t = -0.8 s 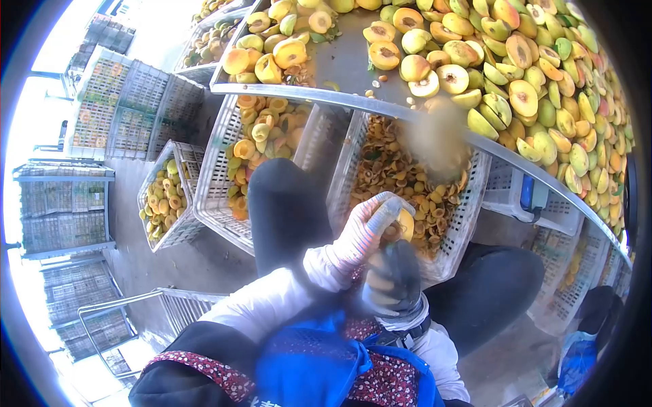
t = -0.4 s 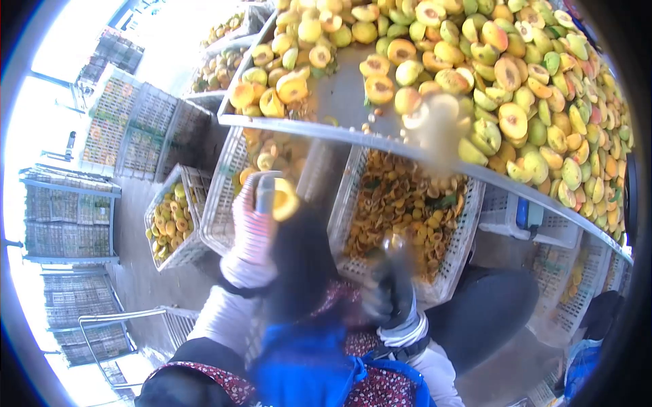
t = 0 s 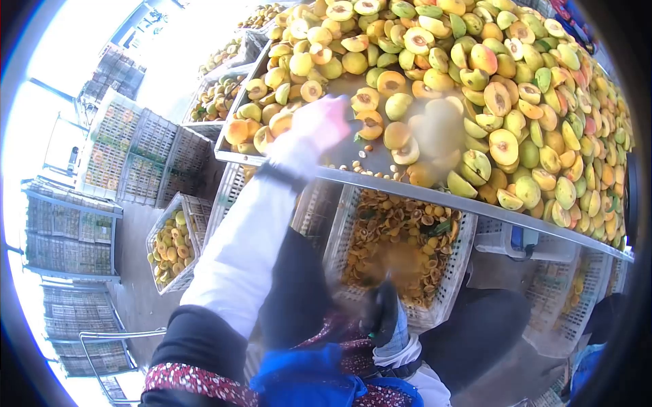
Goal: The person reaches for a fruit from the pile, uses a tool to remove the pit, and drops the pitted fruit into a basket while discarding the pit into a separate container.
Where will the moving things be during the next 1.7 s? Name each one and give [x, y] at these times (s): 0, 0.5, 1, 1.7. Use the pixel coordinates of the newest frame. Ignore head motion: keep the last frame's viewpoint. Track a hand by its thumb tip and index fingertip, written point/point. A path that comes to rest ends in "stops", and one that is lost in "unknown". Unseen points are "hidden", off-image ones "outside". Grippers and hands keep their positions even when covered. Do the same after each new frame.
yellow peach half: [369, 125] [383, 241] [390, 275] [385, 276]
metal pitting tool: [388, 279] [401, 263] [392, 291] hidden
left hand: [361, 124]/[348, 106] [399, 231]/[393, 225] [389, 260]/[396, 258] [395, 267]/[396, 265]
right hand: [391, 284]/[374, 297] [397, 284]/[386, 283] [384, 304]/[393, 289] [385, 301]/[367, 317]

